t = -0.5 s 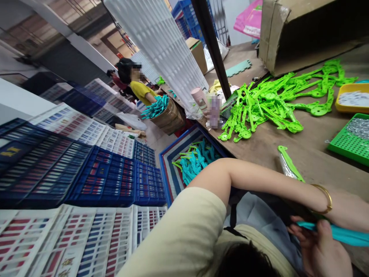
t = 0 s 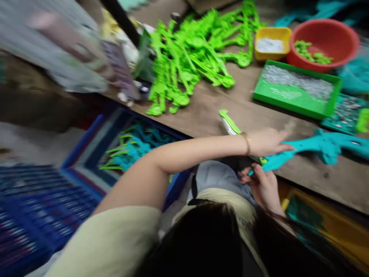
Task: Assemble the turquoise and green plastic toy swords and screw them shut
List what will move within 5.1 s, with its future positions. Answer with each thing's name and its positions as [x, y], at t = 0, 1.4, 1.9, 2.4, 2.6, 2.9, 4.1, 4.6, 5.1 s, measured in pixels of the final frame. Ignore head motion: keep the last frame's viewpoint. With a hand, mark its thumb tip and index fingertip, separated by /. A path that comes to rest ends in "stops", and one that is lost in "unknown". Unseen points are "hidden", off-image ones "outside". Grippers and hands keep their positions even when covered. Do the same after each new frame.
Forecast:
turquoise and green toy sword assembly: [323, 144] [314, 144] [319, 144] [280, 139] [281, 139] [282, 139] [288, 137] stops
left hand: [294, 151]/[280, 145] [256, 165]/[268, 155] [306, 143]/[288, 143] [277, 135]/[261, 135] [276, 135]/[260, 135] [277, 135]/[261, 134] [280, 135]/[265, 132] stops
right hand: [256, 167]/[251, 167] [248, 174]/[241, 179] [236, 158]/[225, 164] unknown

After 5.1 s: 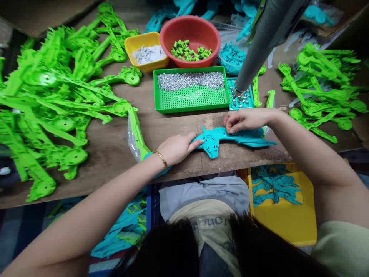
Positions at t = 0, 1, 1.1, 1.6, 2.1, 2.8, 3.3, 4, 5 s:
turquoise and green toy sword assembly: [210, 139] [210, 140] [210, 140] [209, 140] [212, 141] [212, 143] [216, 145] stops
small thin metal screwdriver: hidden hidden hidden hidden hidden hidden hidden [230, 120] [229, 152]
left hand: [202, 142]/[194, 141] [202, 142]/[193, 142] [201, 143]/[193, 142] [199, 143]/[190, 144] [200, 143]/[193, 146] [207, 151]/[203, 136] [216, 166]/[217, 137] stops
right hand: [229, 134]/[231, 136] [229, 135]/[229, 136] [229, 136]/[225, 129] [227, 136]/[226, 134] [229, 137]/[232, 135] [251, 84]/[253, 85] [266, 82]/[265, 78] [239, 131]/[233, 125] [235, 162]/[230, 154]

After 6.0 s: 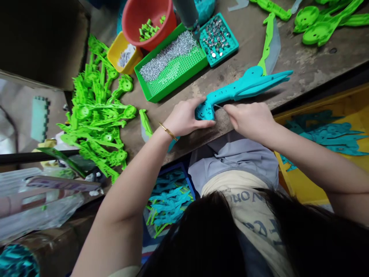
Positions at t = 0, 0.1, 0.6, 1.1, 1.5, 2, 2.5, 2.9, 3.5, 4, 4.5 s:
turquoise and green toy sword assembly: [208, 105] [208, 105] [209, 106] [210, 107] [211, 107] [210, 106] [210, 106] [210, 106] [210, 108] [211, 107] [235, 92]
small thin metal screwdriver: [220, 107] [220, 107] [225, 107] [225, 108] [225, 109] [224, 108] [224, 107] [224, 107] [227, 108] [237, 56] [236, 36]
left hand: [214, 124]/[209, 99] [215, 124]/[209, 100] [215, 126]/[210, 102] [215, 125]/[211, 101] [215, 125]/[211, 100] [215, 125]/[211, 100] [215, 125]/[211, 100] [215, 125]/[210, 100] [217, 130]/[211, 100] [221, 133]/[217, 101] [240, 92]/[230, 93]
right hand: [231, 114]/[227, 110] [231, 114]/[226, 109] [233, 112]/[228, 109] [222, 112]/[220, 110] [234, 114]/[234, 113] [233, 114]/[230, 110] [235, 113]/[231, 109] [234, 113]/[231, 110] [236, 116]/[234, 115] [241, 56]/[245, 51] [275, 73]/[277, 84]

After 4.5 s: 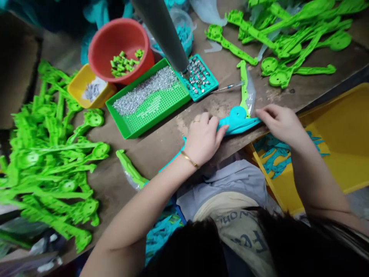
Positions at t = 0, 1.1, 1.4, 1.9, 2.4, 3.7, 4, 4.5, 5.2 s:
turquoise and green toy sword assembly: [222, 127] [218, 145] [220, 138] [217, 139] [213, 125] [192, 131] [192, 131] [185, 130] [188, 135]
left hand: [228, 130]/[218, 128] [236, 146]/[216, 139] [232, 143]/[214, 138] [235, 140]/[213, 137] [226, 128]/[215, 107] [198, 120]/[190, 124] [197, 130]/[180, 125] [191, 140]/[180, 127] [189, 139]/[187, 129]
right hand: [255, 112]/[257, 118] [254, 79]/[242, 91] [258, 154]/[245, 143] [245, 154]/[241, 144] [249, 116]/[242, 123] [238, 101]/[233, 110] [238, 97]/[234, 108] [237, 96]/[227, 115] [173, 159]/[193, 169]

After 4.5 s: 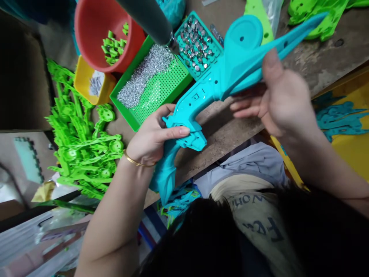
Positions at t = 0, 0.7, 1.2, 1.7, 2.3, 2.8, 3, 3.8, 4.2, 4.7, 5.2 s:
turquoise and green toy sword assembly: [187, 119] [185, 125] [195, 122] [201, 120] [198, 134] [204, 151] [206, 150] [212, 135] [205, 138] [196, 141] [200, 139]
left hand: [195, 131]/[182, 115] [192, 131]/[191, 117] [206, 134]/[193, 119] [207, 131]/[198, 118] [200, 138]/[192, 122] [195, 157]/[189, 140] [197, 155]/[190, 139] [226, 135]/[210, 127] unknown
right hand: [251, 64]/[237, 95] [177, 156]/[201, 162] [203, 108]/[221, 132] [212, 107]/[218, 127] [211, 134]/[220, 150] [214, 138]/[223, 125] [212, 138]/[228, 127] [267, 65]/[269, 57] [291, 96]/[274, 107] [258, 147]/[249, 131] [256, 143]/[250, 130]

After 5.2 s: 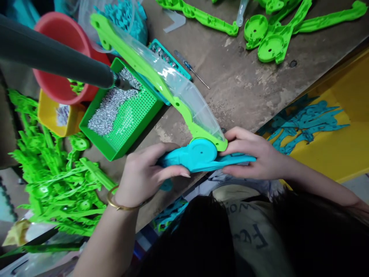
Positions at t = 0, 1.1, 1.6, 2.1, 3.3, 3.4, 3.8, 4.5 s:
turquoise and green toy sword assembly: [183, 158] [185, 152] [172, 166] [172, 166] [152, 162] stops
grey electric screwdriver: [55, 55] [55, 55] [55, 55] hidden [19, 71] [11, 76] hidden [76, 134]
left hand: [191, 172]/[181, 152] [159, 204]/[149, 187] unknown
right hand: [225, 173]/[220, 159] [240, 127]/[252, 121] [55, 18]/[79, 20] outside [30, 111]/[53, 91] [13, 112]/[39, 91] [20, 164]/[3, 105] [111, 163]/[101, 132]

